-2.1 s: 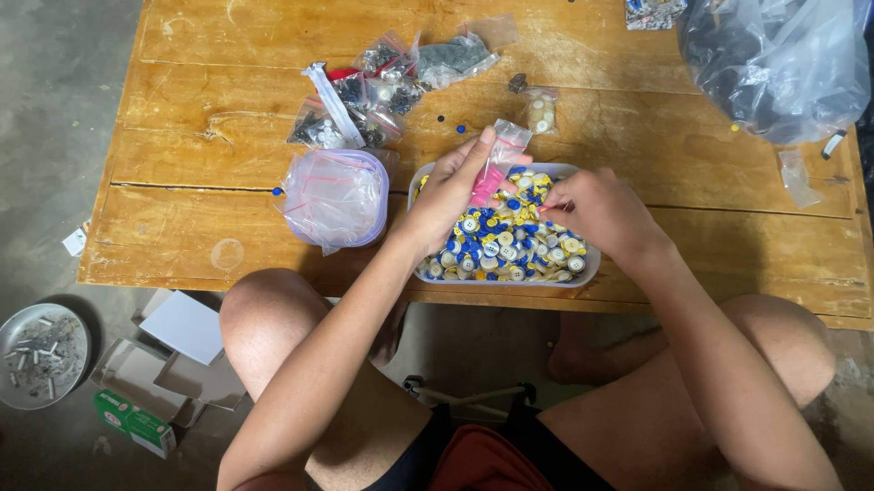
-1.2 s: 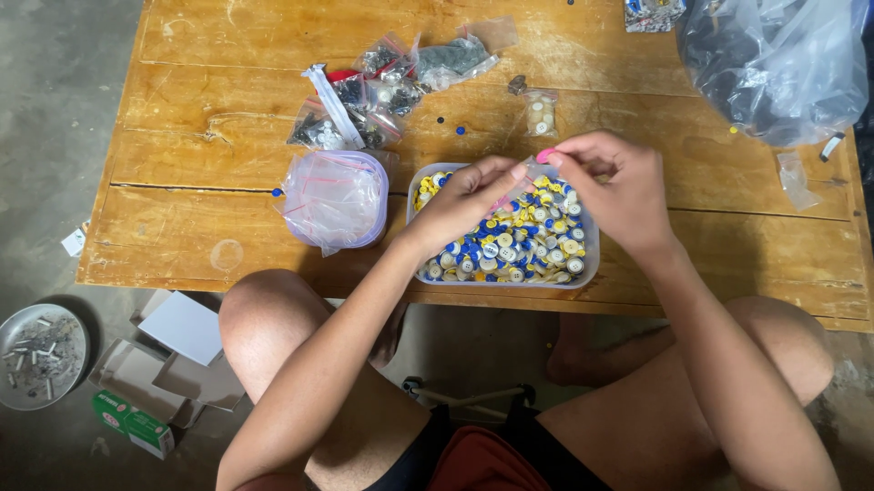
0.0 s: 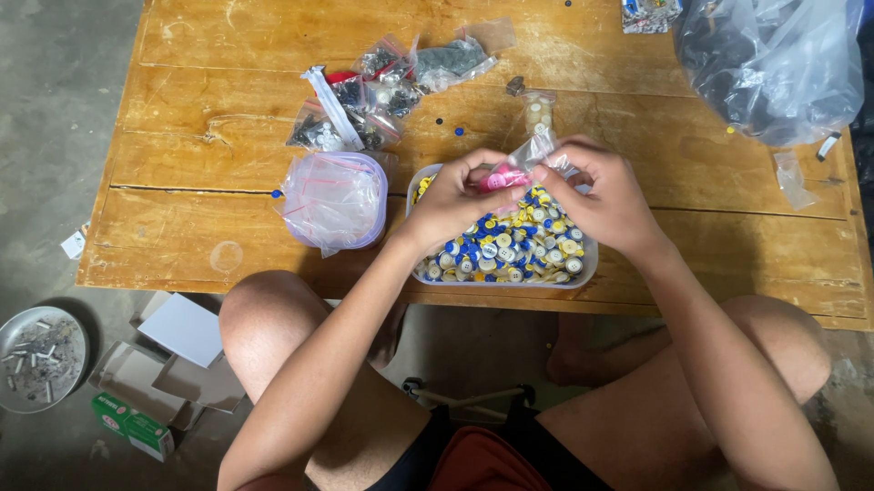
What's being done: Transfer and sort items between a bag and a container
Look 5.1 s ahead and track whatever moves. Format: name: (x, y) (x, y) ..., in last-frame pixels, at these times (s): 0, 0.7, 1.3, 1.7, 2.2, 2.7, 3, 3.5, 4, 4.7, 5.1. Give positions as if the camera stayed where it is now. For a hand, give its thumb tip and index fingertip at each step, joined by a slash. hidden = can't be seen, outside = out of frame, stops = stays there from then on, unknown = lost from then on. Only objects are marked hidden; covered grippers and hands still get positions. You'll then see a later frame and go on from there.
small clear zip bag of pink buttons: (518, 164) (520, 161) (528, 159) (528, 158) (528, 159) (479, 134) (446, 124) (441, 128) (446, 130) stops
left hand: (525, 198)/(520, 165) (523, 182)/(521, 161) (524, 184)/(517, 152) (523, 178)/(518, 146) (519, 169)/(518, 143) (496, 153)/(492, 133) (455, 135)/(463, 120) (451, 132)/(461, 128) (452, 123)/(464, 124) (445, 126)/(459, 124) (421, 116)/(460, 119)
right hand: (536, 170)/(535, 174) (538, 172)/(533, 164) (544, 171)/(531, 168) (540, 181)/(527, 166) (540, 180)/(527, 163) (557, 159)/(558, 122) (442, 258)/(432, 211) (466, 251)/(480, 232) (436, 249)/(429, 222) (474, 236)/(491, 223) (480, 234)/(482, 210)

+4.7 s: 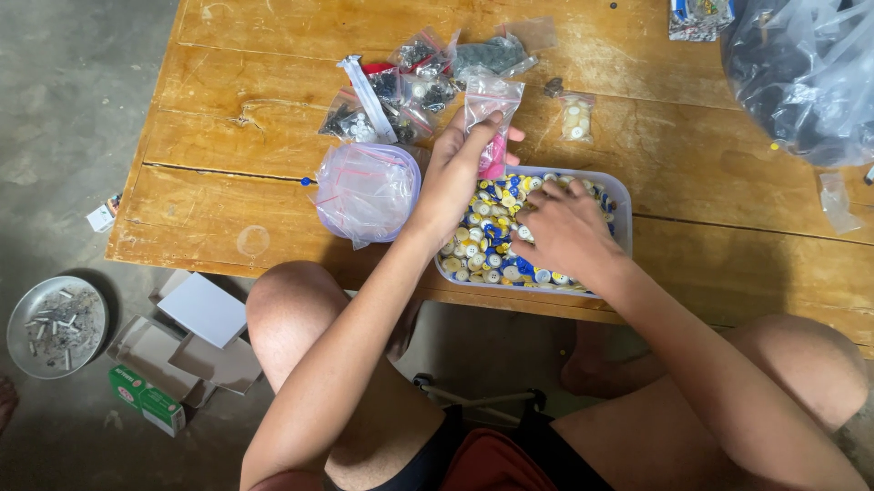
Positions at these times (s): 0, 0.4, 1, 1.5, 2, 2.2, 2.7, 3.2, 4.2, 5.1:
small clear zip bag of pink buttons: (490, 125) (493, 126) (501, 125) (509, 127) (505, 128) (508, 127) (512, 131) stops
left hand: (495, 119)/(507, 118) (471, 107)/(507, 113) (478, 115)/(503, 110) (495, 112)/(517, 101) (491, 114)/(514, 109) (491, 115)/(516, 112) (497, 116)/(523, 118) stops
right hand: (507, 234)/(524, 221) (514, 232)/(517, 208) (503, 243)/(506, 229) (496, 251)/(490, 226) (506, 261)/(507, 233) (522, 241)/(520, 218) (500, 251)/(499, 240) (493, 254)/(511, 240) (491, 250)/(503, 232) (502, 255)/(499, 243)

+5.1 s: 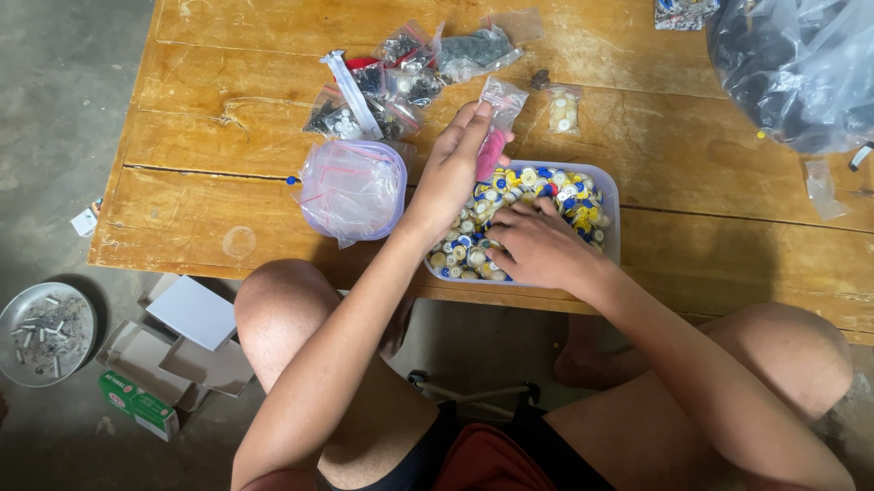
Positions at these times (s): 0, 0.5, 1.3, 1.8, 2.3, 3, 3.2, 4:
small clear zip bag of pink buttons: (496, 128) (495, 128) (494, 124) (498, 126) (495, 125) (496, 126) (498, 127) (489, 180)
left hand: (482, 110)/(507, 113) (483, 108)/(505, 108) (476, 100)/(509, 102) (477, 98)/(513, 116) (473, 98)/(511, 115) (476, 101)/(510, 112) (477, 101)/(512, 112) (464, 164)/(499, 173)
right hand: (491, 250)/(489, 238) (486, 252)/(486, 227) (548, 195)/(549, 204) (505, 212)/(489, 195) (548, 215)/(563, 199) (539, 207)/(535, 192) (542, 219)/(556, 208) (531, 227)/(545, 211)

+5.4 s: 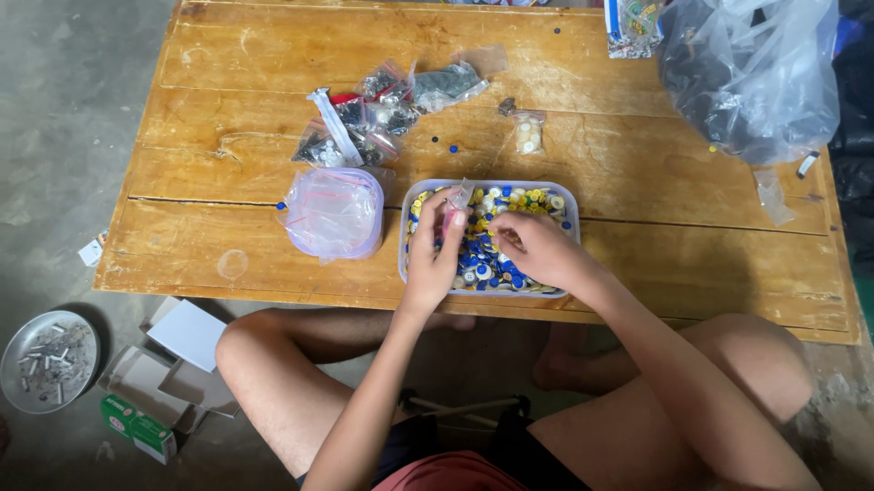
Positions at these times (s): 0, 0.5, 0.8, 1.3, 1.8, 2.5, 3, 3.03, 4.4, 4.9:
small clear zip bag of pink buttons: (456, 211) (463, 226) (457, 223) (453, 222) (450, 216) (444, 213) (450, 217) (450, 216) (439, 217) (439, 219)
left hand: (459, 213)/(456, 186) (474, 227)/(468, 204) (467, 224)/(464, 200) (459, 222)/(459, 199) (445, 220)/(458, 196) (436, 220)/(449, 195) (438, 220)/(454, 197) (439, 220)/(456, 196) (429, 221)/(445, 196) (433, 222)/(445, 197)
right hand: (500, 238)/(491, 233) (502, 248)/(505, 241) (532, 218)/(514, 206) (491, 253)/(491, 248) (528, 248)/(545, 233) (513, 230)/(478, 219) (505, 251)/(523, 238) (502, 250)/(519, 240) (512, 269)/(498, 244) (477, 279)/(473, 268)

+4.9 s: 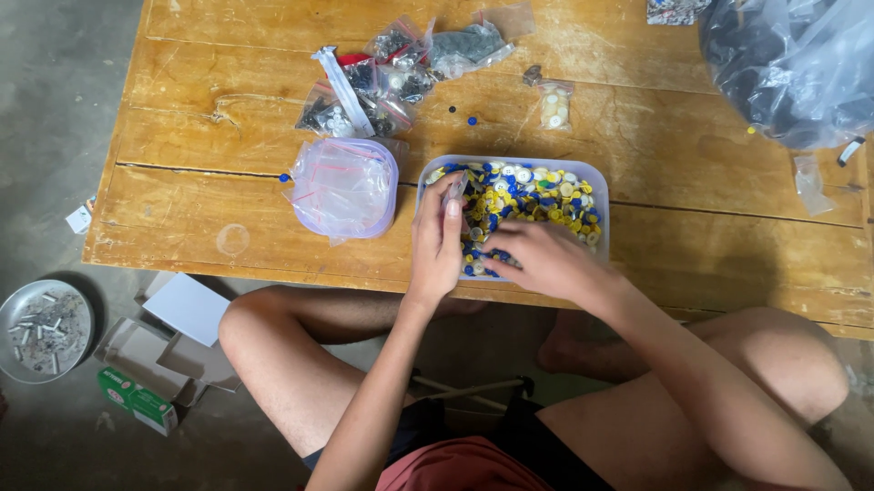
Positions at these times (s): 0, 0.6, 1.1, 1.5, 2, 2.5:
small clear zip bag of pink buttons: (453, 196) (444, 195) (455, 201) (454, 200) (432, 200) (428, 197)
left hand: (448, 199)/(460, 172) (433, 201)/(439, 170) (462, 197)/(461, 172) (454, 196)/(460, 175) (411, 203)/(425, 170) (405, 203)/(419, 175)
right hand: (491, 262)/(486, 250) (488, 250)/(486, 251) (484, 251)/(482, 232) (485, 258)/(498, 247) (476, 240)/(469, 219) (473, 250)/(477, 243)

